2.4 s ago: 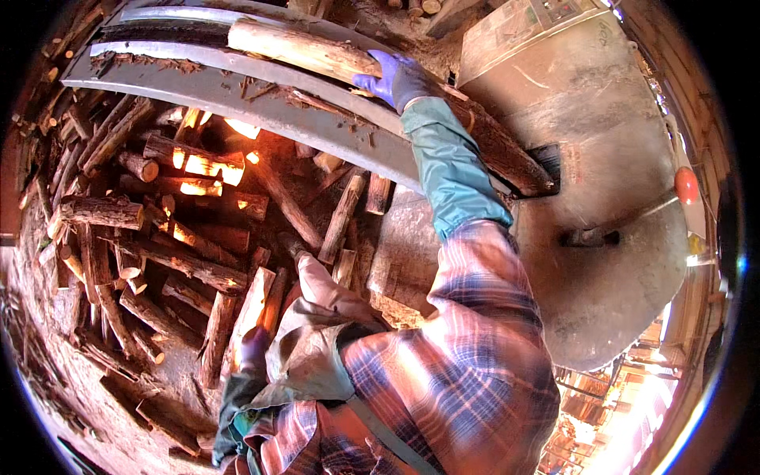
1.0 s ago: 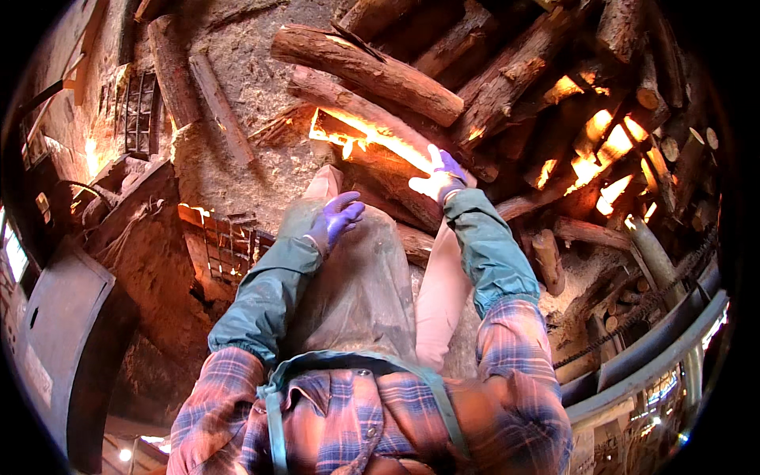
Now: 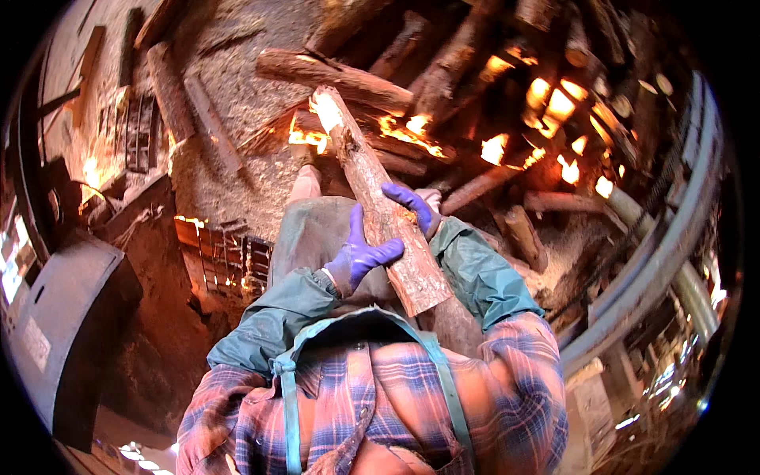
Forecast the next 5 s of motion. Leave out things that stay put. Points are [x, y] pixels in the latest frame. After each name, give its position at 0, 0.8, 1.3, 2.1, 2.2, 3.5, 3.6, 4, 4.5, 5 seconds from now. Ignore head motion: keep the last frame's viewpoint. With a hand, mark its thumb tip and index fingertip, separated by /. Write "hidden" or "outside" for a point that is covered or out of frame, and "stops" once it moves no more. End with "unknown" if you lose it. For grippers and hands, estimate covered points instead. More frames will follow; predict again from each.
log with a branch stub: [378, 199] [652, 401] [649, 321] [638, 357] [630, 360] hidden hidden hidden [595, 414] hidden
thick reddish log: [335, 78] [335, 78] [335, 78] [335, 78] [335, 78] [310, 108] [302, 113] [306, 150] [635, 272] [654, 318]
left hand: [395, 245]/[371, 206] [583, 382]/[603, 376] [505, 322]/[515, 305] [495, 285]/[498, 270] [482, 283]/[485, 268] [314, 116]/[319, 116] [297, 125]/[312, 126] [302, 162]/[292, 163] [556, 308]/[570, 256] [534, 356]/[543, 346]
right hand: [389, 188]/[375, 198] [669, 364]/[678, 348] [625, 325]/[632, 326] [605, 344]/[614, 340] [598, 341]/[605, 343] [367, 132]/[364, 131] [344, 147]/[346, 146] [329, 143]/[299, 149] [613, 271]/[608, 240] [627, 336]/[642, 332]

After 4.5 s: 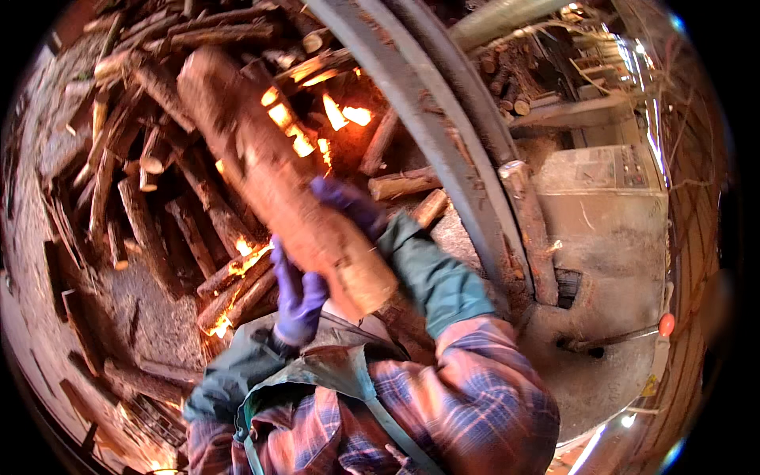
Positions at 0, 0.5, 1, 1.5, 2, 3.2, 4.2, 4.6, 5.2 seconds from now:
thick reddish log: [285, 184] [481, 89] [466, 119] [466, 119] [466, 119] [466, 119] hidden hidden hidden
long rough-barked log: [148, 237] [148, 237] [148, 237] [157, 237] [168, 248] [318, 148] [510, 157] stops
long knotty log: [214, 202] [214, 202] [214, 202] [214, 202] [214, 202] [214, 202] [214, 202] [214, 202] [229, 229]
left hand: [309, 273]/[280, 237] [430, 272]/[432, 255] [303, 313]/[300, 305] [159, 293]/[159, 292] [182, 288]/[189, 289] [286, 173]/[322, 147] [319, 302]/[317, 296] [275, 300]/[275, 299] [240, 304]/[224, 298]
right hand: [311, 191]/[289, 185] [497, 131]/[512, 102] [379, 167]/[380, 150] [151, 241]/[166, 221] [160, 219]/[166, 227] [349, 127]/[318, 124] [328, 204]/[325, 191] [218, 219]/[227, 194] [223, 219]/[221, 222]

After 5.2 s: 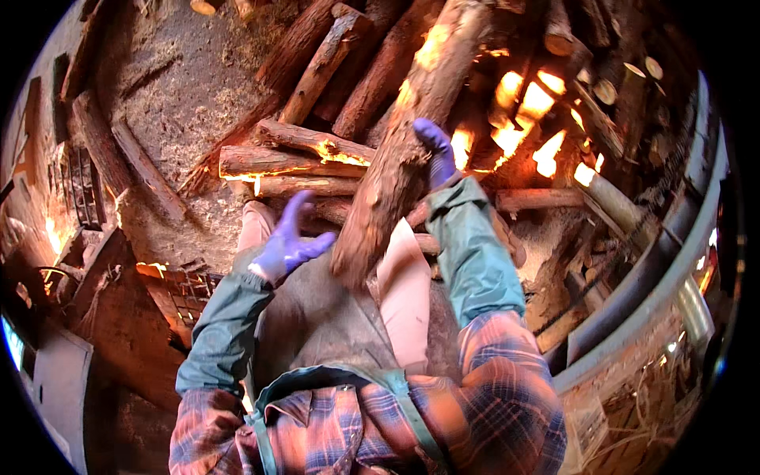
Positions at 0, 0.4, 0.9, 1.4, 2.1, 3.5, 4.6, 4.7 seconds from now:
long knotty log: [410, 142] [460, 263] hidden [687, 294] [650, 342] hidden hidden hidden
stout brown log: [291, 163] [291, 163] [291, 163] [291, 163] [291, 163] [295, 174] [666, 424] hidden
slender brown log: [321, 142] hidden hidden hidden [318, 147] [336, 156] stops
left hand: [331, 242]/[309, 199] [395, 346]/[393, 281] unknown
right hand: [419, 125]/[409, 121] [478, 283]/[457, 244] [653, 416]/[679, 368] [650, 311]/[664, 306] [357, 178]/[365, 160] [334, 192]/[318, 199] [594, 380]/[628, 303] [669, 372]/[693, 320]

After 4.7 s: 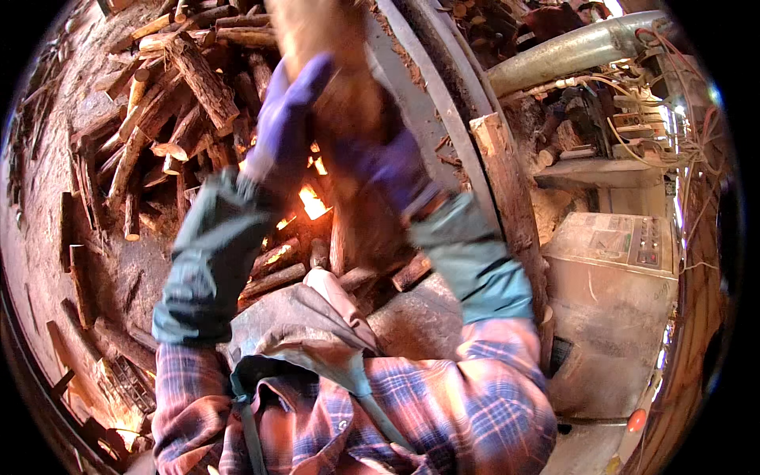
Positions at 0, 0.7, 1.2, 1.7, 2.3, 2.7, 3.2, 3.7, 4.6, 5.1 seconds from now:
stout brown log: [344, 131] [436, 86] [292, 180] [292, 180] [292, 180] [292, 180] [292, 180] [292, 180] [292, 180] hidden
thick red-barked log: [305, 301] [305, 301] [305, 301] [305, 301] [305, 301] [293, 328] [305, 328] [308, 325] [302, 149] [473, 91]
left hand: [306, 69]/[304, 53] [285, 301]/[286, 301] [303, 404]/[310, 401] [301, 397]/[307, 394] [195, 313]/[198, 314] [212, 322]/[215, 325] [248, 330]/[247, 336] [239, 351]/[224, 312] [313, 252]/[308, 193] [550, 138]/[538, 58]
right hand: [333, 128]/[345, 79] [447, 59]/[448, 46] [223, 323]/[218, 313] [203, 322]/[206, 315] [263, 318]/[267, 326] [280, 306]/[269, 310] [279, 306]/[268, 316] [253, 310]/[240, 325] [354, 277]/[354, 221] [473, 154]/[513, 114]

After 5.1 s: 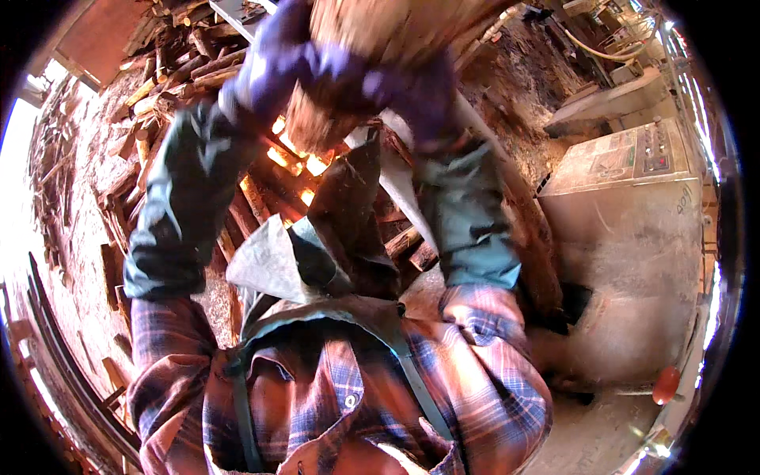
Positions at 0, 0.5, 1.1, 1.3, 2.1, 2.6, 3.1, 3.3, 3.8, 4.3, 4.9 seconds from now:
thick red-barked log: [368, 53] [375, 73] [399, 74] [391, 75] [440, 103] [372, 96] hidden hidden hidden hidden hidden
thick shaggy-barked log: [188, 129] [188, 129] [188, 129] [188, 129] [188, 129] [188, 129] [188, 129] [204, 130] [178, 155] [201, 163] [377, 55]
left hand: [341, 59]/outside [313, 154]/[312, 145] [317, 330]/[319, 330] [322, 325]/[324, 325] [303, 320]/[306, 321] [281, 346]/[285, 348] [187, 301]/[188, 304] [181, 182]/[180, 180] [181, 175]/[190, 180] [209, 214]/[219, 208] [444, 146]/[436, 133]
right hand: [351, 111]/[363, 56] [369, 58]/[386, 29] [415, 84]/[420, 57] [429, 94]/[434, 68] [477, 133]/[483, 110] [291, 127]/[284, 120] [206, 141]/[214, 125] [204, 123]/[214, 115] [193, 139]/[189, 158] [226, 162]/[220, 172] [444, 44]/[441, 45]

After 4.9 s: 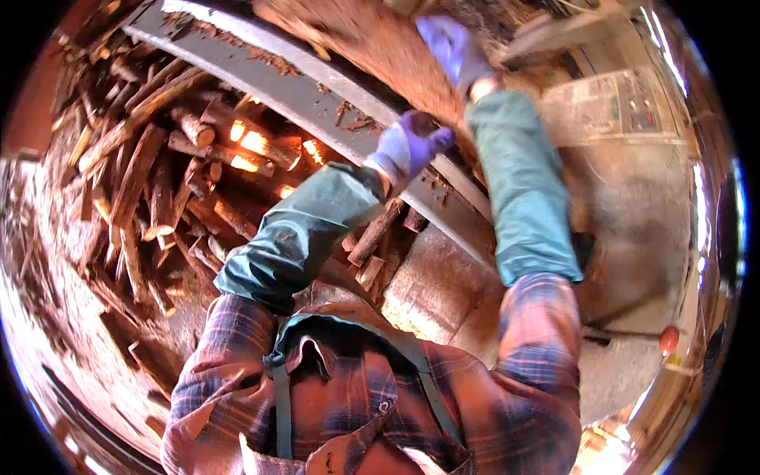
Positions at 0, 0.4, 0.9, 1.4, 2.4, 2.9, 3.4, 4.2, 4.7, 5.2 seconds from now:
thick shaggy-barked log: [386, 59] [439, 96] [325, 138] [325, 138] [325, 138] hidden hidden hidden hidden hidden
thick reddish-brown log: [137, 172] [137, 172] [137, 172] [162, 186] [201, 222] [398, 67] [407, 87] [235, 91] stops
smooth dark red log: [153, 169] [153, 169] [153, 169] [153, 169] [153, 169] [153, 169] [153, 169] [159, 173] [184, 181] [205, 225]
left hand: [465, 146]/[450, 128] [372, 266]/[367, 262] [262, 259]/[261, 256] [183, 210]/[170, 205] [216, 251]/[239, 239] [363, 146]/[370, 129] [353, 256]/[351, 254] [122, 227]/[131, 225] [152, 200]/[155, 198] [181, 239]/[186, 235]
right hand: [449, 30]/[442, 29] [476, 77]/[475, 77] [260, 186]/[260, 175] [183, 189]/[199, 193] [229, 247]/[232, 240] [400, 73]/[401, 13] [449, 97]/[457, 62] [216, 200]/[221, 201] [196, 150]/[191, 159] [207, 206]/[205, 221]

